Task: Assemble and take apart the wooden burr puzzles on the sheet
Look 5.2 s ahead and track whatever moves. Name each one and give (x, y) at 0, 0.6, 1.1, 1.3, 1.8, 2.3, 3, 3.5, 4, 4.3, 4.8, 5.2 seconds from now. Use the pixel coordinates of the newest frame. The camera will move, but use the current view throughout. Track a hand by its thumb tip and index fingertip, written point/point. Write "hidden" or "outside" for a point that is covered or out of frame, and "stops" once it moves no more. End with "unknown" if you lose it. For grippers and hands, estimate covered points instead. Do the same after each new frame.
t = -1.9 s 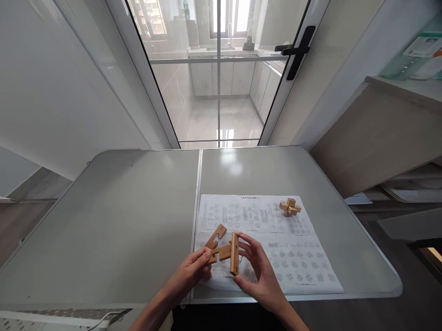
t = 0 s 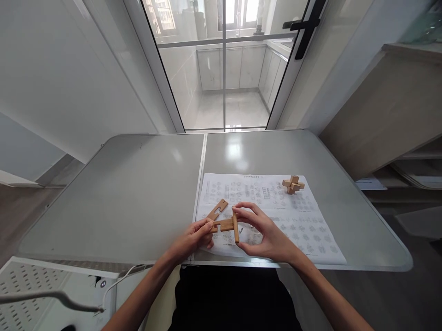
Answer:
notched wooden plank: (222, 225) (221, 224) (219, 221) (217, 217) (224, 187) (230, 172) (230, 174) (229, 175) stops
slotted wooden plank: (235, 226) (235, 225) (231, 221) (229, 216) (235, 181) (242, 169) (242, 173) stops
left hand: (214, 222)/(213, 233) (214, 222)/(211, 232) (211, 220)/(211, 230) (208, 214)/(207, 226) (216, 185)/(216, 196) (223, 171)/(227, 179) (224, 174)/(227, 179) stops
right hand: (240, 244)/(231, 210) (240, 242)/(228, 209) (237, 238)/(223, 205) (233, 232)/(221, 199) (235, 189)/(227, 172) (243, 172)/(236, 162) (239, 179)/(240, 166) (238, 181)/(239, 167) stops

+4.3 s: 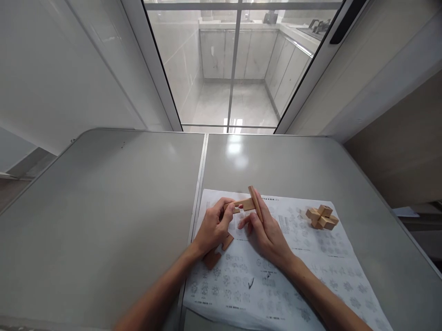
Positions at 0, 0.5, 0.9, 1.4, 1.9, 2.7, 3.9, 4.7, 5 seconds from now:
notched wooden plank: (242, 204) (242, 206) (243, 205) (242, 205) (242, 205) (241, 206) (242, 210) (241, 214) (234, 195)
slotted wooden plank: (256, 203) (255, 204) (256, 203) (256, 202) (254, 203) (251, 205) (254, 207) (249, 208) (236, 194)
left hand: (235, 204)/(238, 210) (235, 205)/(238, 210) (235, 205)/(239, 209) (236, 206)/(241, 209) (236, 206)/(241, 208) (237, 207)/(242, 211) (241, 210)/(244, 217) (242, 212)/(246, 218) (227, 197)/(231, 207)
right hand: (253, 214)/(253, 189) (253, 215)/(253, 190) (252, 213)/(254, 188) (253, 214)/(253, 189) (253, 214)/(252, 189) (251, 216)/(248, 191) (250, 215)/(249, 195) (249, 217)/(246, 198) (250, 220)/(255, 202)

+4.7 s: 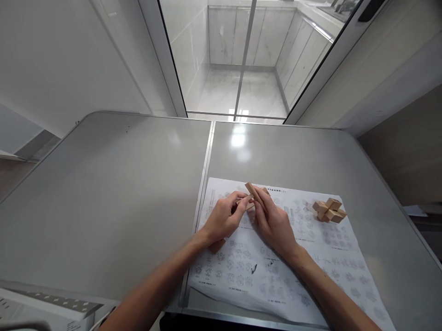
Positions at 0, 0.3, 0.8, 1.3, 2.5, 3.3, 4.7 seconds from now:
notched wooden plank: (247, 201) (240, 183) (233, 180) (233, 180) (235, 180) (234, 183) (246, 199)
slotted wooden plank: (255, 196) (243, 182) (235, 176) (236, 176) (237, 178) (236, 180) (248, 191)
notched wooden plank marked 3: (219, 244) (219, 244) (219, 244) (225, 234) (229, 238) (271, 198) (257, 209)
left hand: (248, 199)/(251, 206) (233, 184)/(237, 194) (226, 181)/(227, 192) (227, 180)/(232, 188) (227, 180)/(230, 191) (231, 186)/(233, 191) (243, 197)/(247, 205)
right hand: (254, 205)/(252, 186) (255, 207)/(262, 190) (232, 238)/(226, 223) (232, 239)/(236, 233) (234, 238)/(239, 236) (269, 193)/(264, 195) (257, 219)/(245, 203)

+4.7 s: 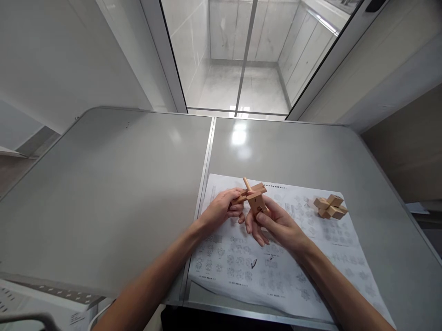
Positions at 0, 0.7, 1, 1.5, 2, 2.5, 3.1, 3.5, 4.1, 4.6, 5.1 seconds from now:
notched wooden plank: (247, 195) (241, 190) (246, 192) (252, 193) (251, 191) (286, 174) (316, 180) stops
slotted wooden plank: (248, 187) (244, 184) (252, 190) (259, 191) (256, 193) (283, 172) (313, 178) stops
notched wooden plank marked 3: (258, 204) (248, 194) (250, 187) (253, 185) (249, 188) (284, 174) (316, 178) (312, 179) stops
left hand: (243, 193)/(247, 201) (238, 187)/(245, 199) (243, 192)/(243, 202) (248, 192)/(251, 196) (244, 185)/(242, 195) stops
right hand: (257, 214)/(245, 199) (257, 211)/(254, 188) (259, 199)/(265, 195) (261, 197)/(263, 197) (255, 201)/(260, 203) (286, 185)/(282, 187) (314, 180)/(314, 180) (285, 189)/(279, 189) (276, 193)/(273, 192) stops

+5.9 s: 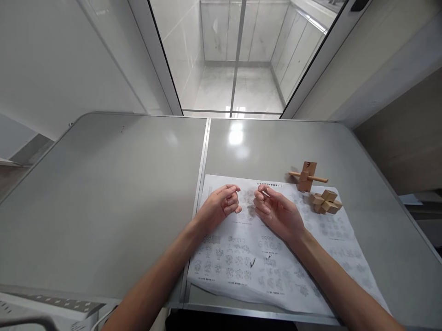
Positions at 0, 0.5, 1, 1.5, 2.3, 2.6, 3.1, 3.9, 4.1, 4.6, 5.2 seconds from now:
six-piece wooden burr puzzle: (325, 202) (325, 202) (325, 202) (325, 202) (325, 202) (325, 202) (325, 202) (325, 202) (335, 203) stops
right hand: (267, 191)/(262, 191) (266, 189)/(265, 189) (266, 188)/(265, 188) (268, 187)/(265, 187) (308, 183)/(306, 198) (316, 184)/(310, 198) (322, 186)/(315, 202) (330, 189)/(321, 200) (333, 191)/(323, 200) (338, 197)/(326, 199) (331, 196)/(328, 194)

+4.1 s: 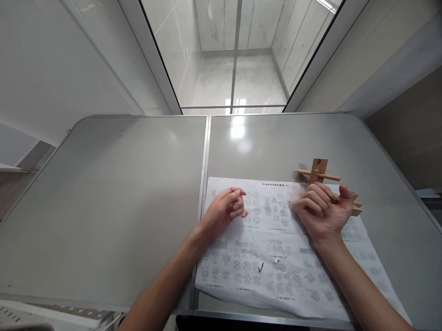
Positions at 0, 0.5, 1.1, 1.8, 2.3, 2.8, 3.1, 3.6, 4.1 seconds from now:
six-piece wooden burr puzzle: (347, 203) (347, 203) (350, 202) (352, 202) (352, 202) (352, 203) (352, 202) (348, 200) (277, 204)
right hand: (345, 191)/(333, 200) (350, 197)/(337, 199) (342, 196)/(339, 193) (351, 193)/(338, 201) (348, 197)/(340, 203) (351, 200)/(344, 198) (349, 201)/(347, 194) (338, 191)/(328, 191) (264, 207)/(269, 220)

